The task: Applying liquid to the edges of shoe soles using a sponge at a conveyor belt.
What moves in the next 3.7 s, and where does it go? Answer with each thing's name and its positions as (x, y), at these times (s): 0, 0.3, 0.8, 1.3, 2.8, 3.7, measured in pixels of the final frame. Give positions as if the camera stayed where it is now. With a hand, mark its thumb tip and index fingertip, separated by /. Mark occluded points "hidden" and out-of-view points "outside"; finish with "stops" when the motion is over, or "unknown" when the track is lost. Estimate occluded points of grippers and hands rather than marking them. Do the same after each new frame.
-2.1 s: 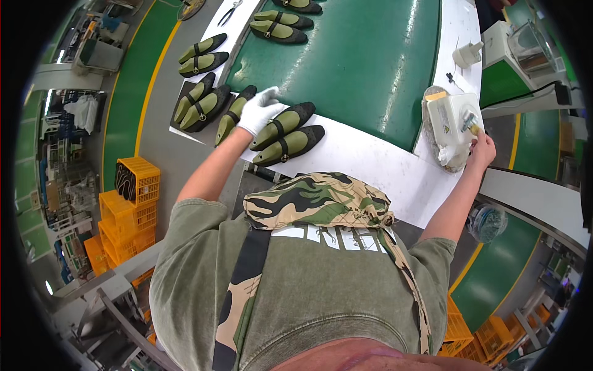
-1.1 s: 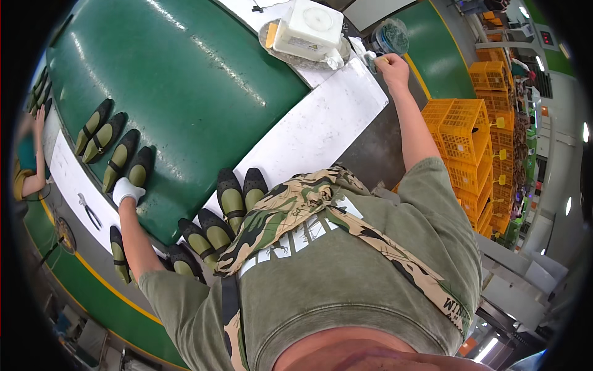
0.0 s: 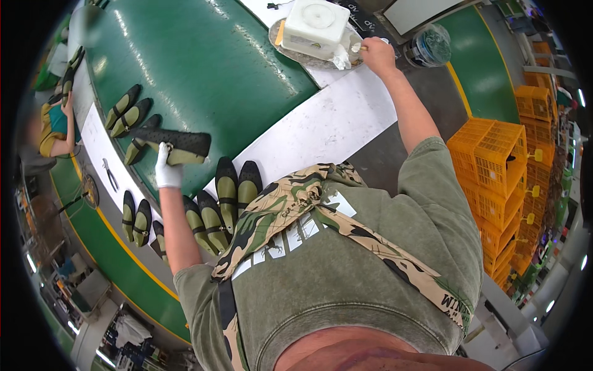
yellow-handled sponge applicator: (359, 47) (374, 55) (294, 57) (267, 93) (222, 301) (232, 292)
black strap shoe on green last: (173, 146) (200, 121) (242, 139) (255, 166) (242, 341) outside
left hand: (162, 146)/(166, 141) (213, 126)/(203, 115) (247, 116)/(228, 94) (270, 140)/(250, 117) (229, 316)/(217, 293) (292, 351)/(282, 346)
right hand: (362, 48)/(364, 46) (376, 55)/(380, 54) (304, 52)/(305, 46) (273, 87)/(269, 76) (221, 301)/(211, 299) (232, 289)/(224, 292)

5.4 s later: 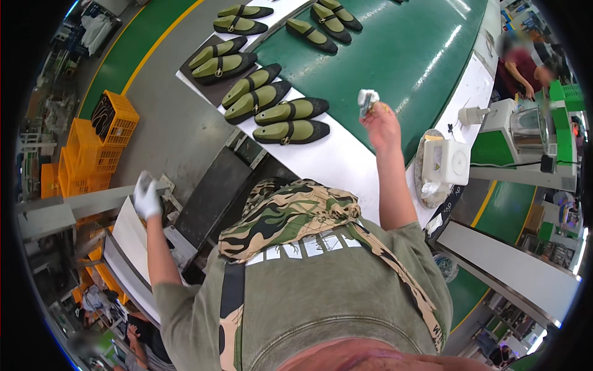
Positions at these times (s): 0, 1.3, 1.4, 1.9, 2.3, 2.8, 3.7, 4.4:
yellow-handled sponge applicator: (368, 102) (362, 62) (355, 66) (316, 56) (232, 110) (149, 166) (150, 180) (373, 122)
black strap shoe on green last: (312, 35) (305, 42) (303, 52) (295, 95) (226, 168) (153, 225) (120, 278) hidden
left hand: (154, 183)/(146, 176) (318, 73)/(320, 43) (320, 84)/(321, 48) (309, 131)/(296, 95) (244, 179)/(247, 135) (162, 212)/(168, 178) (122, 260)/(121, 251) (203, 183)/(190, 166)
right hand: (379, 104)/(377, 105) (366, 62)/(370, 65) (359, 63)/(363, 66) (324, 55)/(328, 47) (243, 114)/(248, 101) (160, 167)/(156, 157) (153, 179)/(148, 170) (380, 124)/(383, 122)

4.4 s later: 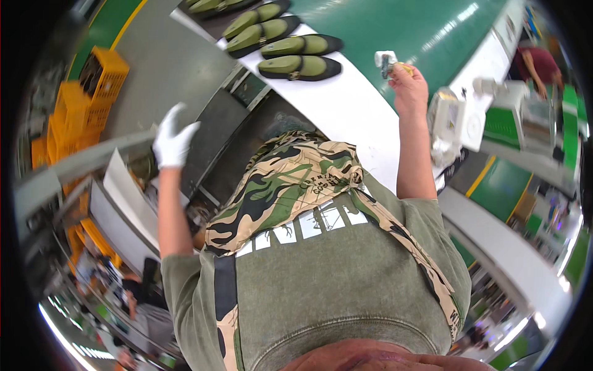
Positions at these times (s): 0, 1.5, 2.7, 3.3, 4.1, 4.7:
yellow-handled sponge applicator: (389, 63) (442, 168) (406, 59) outside (181, 129) (162, 85)
black strap shoe on green last: (300, 67) (372, 55) (347, 65) (261, 85) (151, 147) (107, 239)
left hand: (196, 124)/(182, 107) (363, 62)/(366, 53) (363, 80)/(367, 45) (269, 114)/(273, 75) (134, 139)/(147, 114) (106, 213)/(111, 169)
right hand: (397, 65)/(399, 64) (444, 163)/(444, 165) (415, 58)/(419, 50) outside (184, 130)/(182, 115) (168, 80)/(164, 67)

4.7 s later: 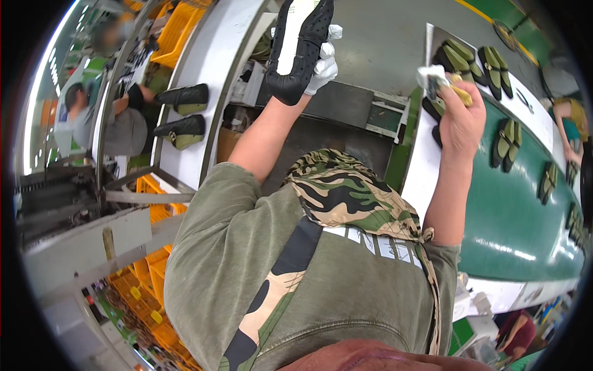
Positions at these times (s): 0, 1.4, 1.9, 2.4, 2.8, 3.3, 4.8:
yellow-handled sponge applicator: (438, 83) (493, 182) (474, 260) (477, 241) (477, 194) (486, 147) (452, 136)
black strap shoe on green last: (298, 46) (214, 54) (192, 48) stops
black strap shoe on green last: (471, 173) (471, 173) (466, 168) (485, 192) (486, 208) (470, 160) (449, 109)
left hand: (281, 30)/(342, 33) (223, 21)/(214, 22) (439, 153)/(451, 144) (462, 169)/(470, 157) (454, 194)/(474, 180) (442, 162)/(456, 139) (413, 93)/(430, 90)
right hand: (445, 89)/(453, 83) (496, 187)/(499, 186) (475, 264)/(476, 264) (479, 246)/(477, 247) (480, 192)/(480, 195) (492, 149)/(495, 147) (453, 148)/(461, 143)

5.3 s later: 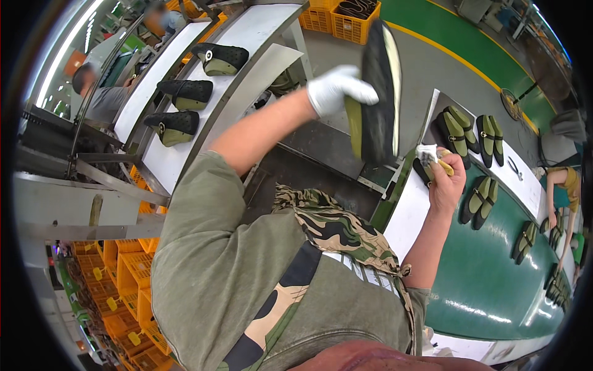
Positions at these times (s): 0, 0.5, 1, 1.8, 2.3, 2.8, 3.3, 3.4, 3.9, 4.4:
yellow-handled sponge applicator: (432, 159) (458, 213) (457, 272) (436, 312) (451, 303) (464, 292) (477, 300) (481, 302) (488, 287) (466, 231)
black strap shoe on green last: (375, 95) (211, 7) hidden hidden hidden hidden hidden hidden hidden hidden
black strap shoe on green last: (474, 199) (474, 199) (474, 199) (487, 229) (479, 237) (474, 254) (463, 272) (463, 275) (443, 265) (434, 212)
left hand: (370, 94)/(384, 86) (248, 5)/(256, 9) (448, 132)/(462, 126) (484, 219)/(492, 219) (487, 236)/(483, 238) (459, 268)/(476, 274) (448, 282)/(470, 280) (444, 284)/(466, 278) (435, 271)/(444, 270) (441, 206)/(442, 214)
right hand: (433, 165)/(443, 164) (458, 224)/(464, 225) (456, 276)/(458, 280) (436, 315)/(433, 318) (453, 304)/(449, 307) (465, 292)/(462, 297) (478, 304)/(477, 307) (482, 306)/(482, 308) (484, 290)/(484, 297) (457, 235)/(465, 241)

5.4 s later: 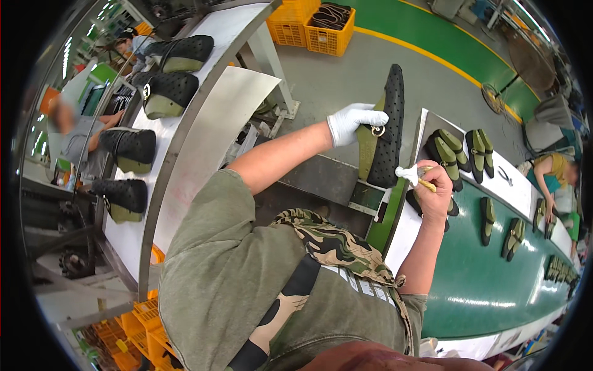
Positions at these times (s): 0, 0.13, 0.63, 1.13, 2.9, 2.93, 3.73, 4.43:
yellow-handled sponge applicator: (413, 176) (428, 174) (468, 243) (437, 320) outside outside (462, 347) (487, 341)
black strap shoe on green last: (384, 128) (378, 92) (219, 0) hidden hidden hidden hidden hidden
black strap shoe on green last: (487, 221) (487, 221) (487, 221) (487, 221) (468, 245) (470, 250) (470, 319) (469, 313)
left hand: (384, 114)/(390, 117) (371, 74)/(374, 77) outside (399, 24)/(400, 13) (468, 250)/(469, 245) (470, 258)/(468, 254) (452, 335)/(471, 343) (450, 326)/(473, 319)
right hand: (415, 184)/(426, 182) (427, 178)/(437, 178) (464, 246)/(469, 249) (437, 323)/(436, 325) outside outside (461, 349)/(460, 353) (486, 345)/(486, 347)

